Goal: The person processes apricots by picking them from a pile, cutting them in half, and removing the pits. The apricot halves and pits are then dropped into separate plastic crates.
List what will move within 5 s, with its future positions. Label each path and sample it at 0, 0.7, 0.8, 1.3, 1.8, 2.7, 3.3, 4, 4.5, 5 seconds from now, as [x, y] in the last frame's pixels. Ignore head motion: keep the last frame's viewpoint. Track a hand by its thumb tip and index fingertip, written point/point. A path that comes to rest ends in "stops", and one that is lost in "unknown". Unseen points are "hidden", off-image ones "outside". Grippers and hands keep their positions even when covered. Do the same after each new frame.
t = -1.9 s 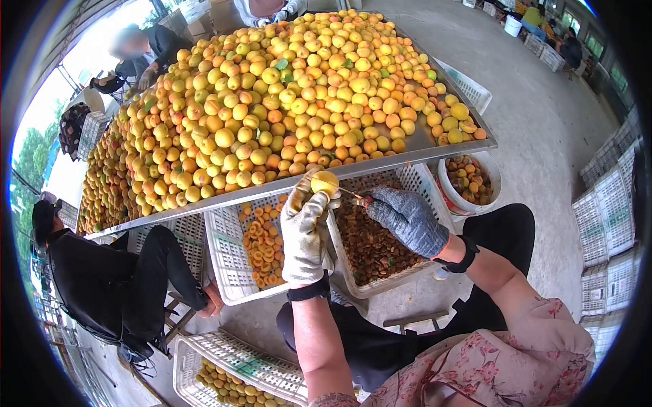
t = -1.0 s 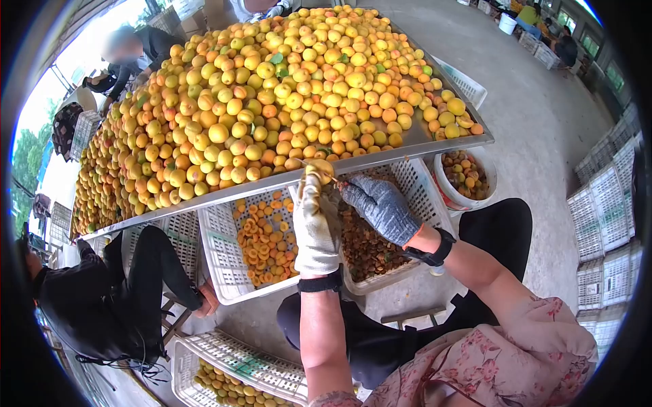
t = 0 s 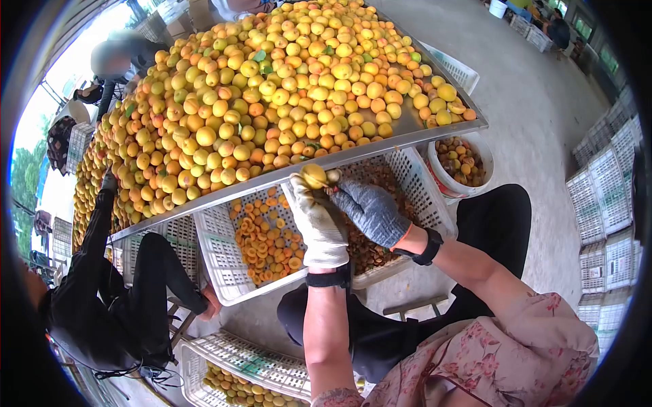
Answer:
curved knife with red handle: [330, 188] [335, 180] [330, 181] [349, 157] [330, 172] [311, 158] [388, 98] [399, 114] [398, 114] [397, 141]
yellow apricot: [314, 176] [312, 167] [313, 168] [343, 184] hidden hidden [341, 192] [357, 181] [355, 185] [355, 174]
left hand: [293, 177]/[313, 167] [290, 171]/[308, 163] [290, 172]/[310, 167] [334, 183]/[335, 171] [316, 181]/[328, 166] [305, 190]/[309, 181] [326, 181]/[341, 179] [334, 165]/[348, 157] [338, 161]/[347, 161] [347, 156]/[352, 164]
right hand: [336, 198]/[337, 189] [340, 191]/[341, 185] [337, 191]/[339, 186] [339, 168]/[350, 167] [326, 180]/[333, 168] [304, 170]/[303, 173] [374, 103]/[375, 123] [379, 123]/[371, 114] [379, 116]/[380, 126] [383, 153]/[383, 154]

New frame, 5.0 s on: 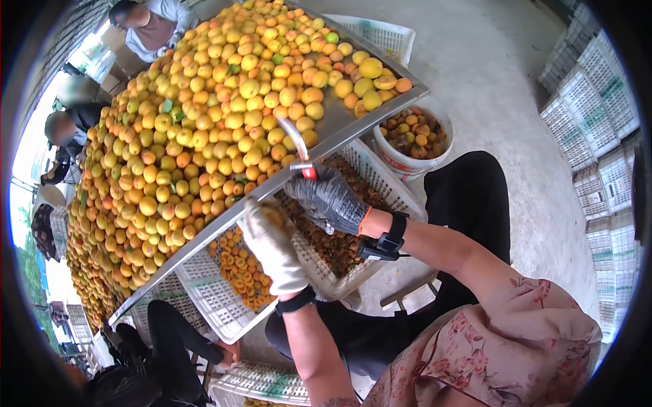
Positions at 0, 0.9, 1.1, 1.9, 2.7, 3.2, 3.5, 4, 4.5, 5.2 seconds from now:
curved knife with red handle: [305, 165] [333, 124] [335, 52] [292, 72] [275, 105] [233, 218] [233, 244] [259, 254] [255, 247] [238, 250]
yellow apricot: [272, 216] [221, 249] [221, 248] hidden hidden hidden hidden hidden hidden hidden
yellow apricot: hidden hidden hidden hidden [273, 132] [225, 241] [208, 253] [217, 248] [224, 245] [219, 242]
left hand: [255, 202]/[269, 203] [228, 236]/[229, 238] [228, 241]/[222, 240] [264, 224]/[257, 222] [254, 220]/[234, 206] [212, 255]/[214, 230] [202, 271]/[197, 240] [204, 267]/[207, 233] [213, 257]/[216, 235] [208, 254]/[218, 232]
right hand: [292, 184]/[292, 185] [329, 135]/[336, 130] [328, 67]/[334, 70] [294, 91]/[302, 84] [271, 136]/[271, 123] [233, 245]/[240, 225] [249, 257]/[242, 239] [272, 262]/[268, 251] [262, 254]/[262, 254] [245, 258]/[245, 253]

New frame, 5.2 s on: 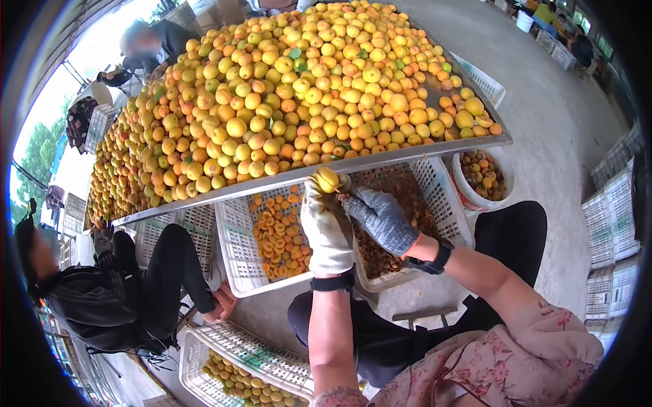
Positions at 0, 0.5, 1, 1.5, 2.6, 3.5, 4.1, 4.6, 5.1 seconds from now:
curved knife with red handle: [340, 195] [344, 192] [349, 193] [355, 193] [374, 155] [387, 116] [329, 210] [369, 148] [364, 151]
yellow apricot: [326, 180] [330, 181] [334, 180] [341, 180] hidden [335, 201] [319, 219] [373, 189] [348, 185]
left hand: [309, 186]/[328, 171] [313, 181]/[331, 172] [312, 183]/[334, 173] [316, 181]/[337, 176] [367, 179]/[361, 171] [311, 182]/[348, 185] [303, 199]/[306, 185] [282, 197]/[287, 193] [354, 185]/[349, 178]
right hand: [346, 204]/[343, 202] [350, 200]/[348, 197] [355, 203]/[352, 197] [359, 202]/[361, 199] [371, 164]/[367, 164] [383, 130]/[371, 129] [328, 223]/[332, 209] [370, 163]/[352, 164] [355, 162]/[353, 156]

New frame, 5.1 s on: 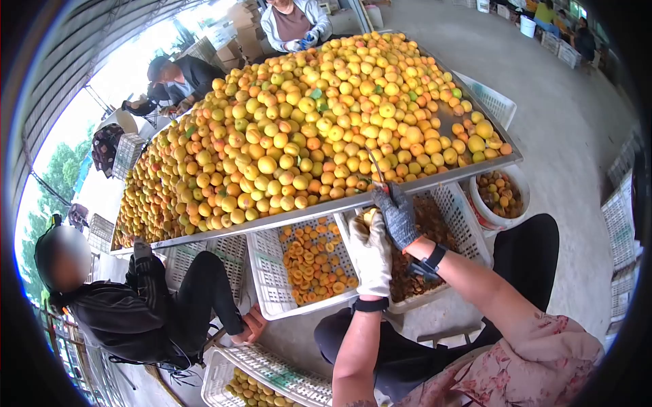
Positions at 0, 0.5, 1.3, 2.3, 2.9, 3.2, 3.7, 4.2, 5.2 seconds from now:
curved knife with red handle: [383, 184] [396, 161] [393, 170] [430, 154] [400, 129] [352, 208] [351, 239] [356, 235] [355, 222]
yellow apricot: [370, 216] [372, 233] [371, 231] hidden hidden hidden hidden hidden hidden
yellow apricot: hidden hidden hidden hidden [391, 140] [348, 219] [324, 231] [336, 226] [327, 210]
left hand: [375, 215]/[370, 209] [356, 219]/[371, 216] [355, 216]/[370, 217] [324, 227]/[309, 223] [353, 209]/[364, 198] [327, 217]/[344, 201] [300, 231]/[317, 214] [310, 228]/[331, 211] [326, 220]/[326, 204]
right hand: [375, 195]/[374, 190] [393, 162]/[383, 174] [390, 166]/[382, 182] [419, 164]/[423, 160] [393, 152]/[394, 134] [353, 226]/[353, 198] [358, 246]/[353, 242] [362, 241]/[356, 240] [360, 234]/[356, 233]

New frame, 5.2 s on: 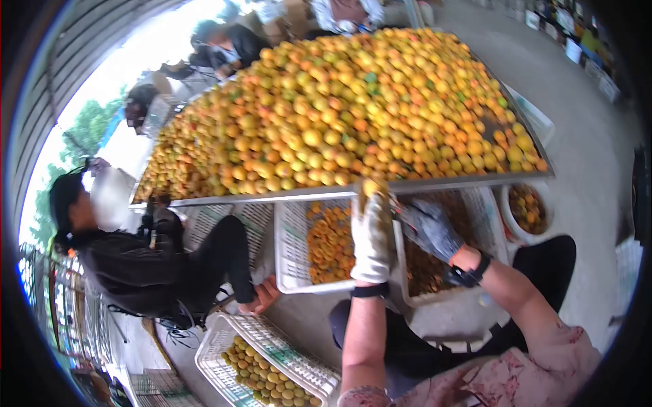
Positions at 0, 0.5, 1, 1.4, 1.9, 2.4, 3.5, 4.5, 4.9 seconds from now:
curved knife with red handle: [397, 205] [394, 208] [389, 204] [425, 205] [419, 176] [418, 163] [452, 146] [439, 148] [418, 155]
yellow apricot: [374, 187] [381, 194] [374, 197] [370, 198] [385, 200] [401, 202] [397, 210] [403, 215] [402, 209]
left hand: [372, 197]/[372, 182] [372, 194]/[383, 188] [355, 196]/[376, 191] [361, 196]/[373, 191] [407, 195]/[398, 183] [380, 188]/[404, 195] [391, 202]/[403, 197] [384, 196]/[397, 195] [388, 191]/[398, 185]
right hand: [400, 217]/[396, 216] [398, 209]/[392, 216] [390, 214]/[388, 209] [422, 219]/[419, 216] [412, 182]/[409, 183] [410, 179]/[411, 172] [443, 151]/[436, 159] [425, 151]/[421, 160] [406, 162]/[403, 170]

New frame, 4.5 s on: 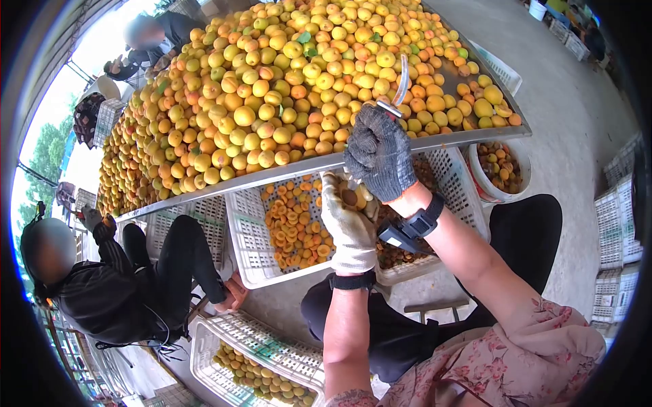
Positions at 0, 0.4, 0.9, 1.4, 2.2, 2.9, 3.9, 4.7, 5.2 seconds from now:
curved knife with red handle: [390, 109] [362, 121] [361, 187] [406, 166] [386, 45] [356, 197] [350, 183] [341, 193] [343, 187]
yellow apricot: [354, 196] [352, 189] [350, 181] [282, 199] hidden hidden hidden hidden hidden
yellow apricot: hidden hidden hidden hidden [374, 63] [328, 187] [322, 178] [317, 180] [323, 177]
left hand: [326, 177]/[343, 173] [332, 169]/[345, 159] [327, 172]/[348, 166] [295, 195]/[285, 189] [338, 153]/[337, 145] [279, 182]/[308, 167] [317, 180]/[323, 159] [298, 178]/[320, 167] [306, 176]/[320, 165]
right hand: [370, 114]/[367, 126] [348, 131]/[345, 142] [368, 197]/[363, 182] [400, 171]/[405, 169] [376, 60]/[379, 66] [370, 207]/[362, 205] [364, 210]/[349, 197] [345, 200]/[345, 197] [346, 195]/[344, 193]

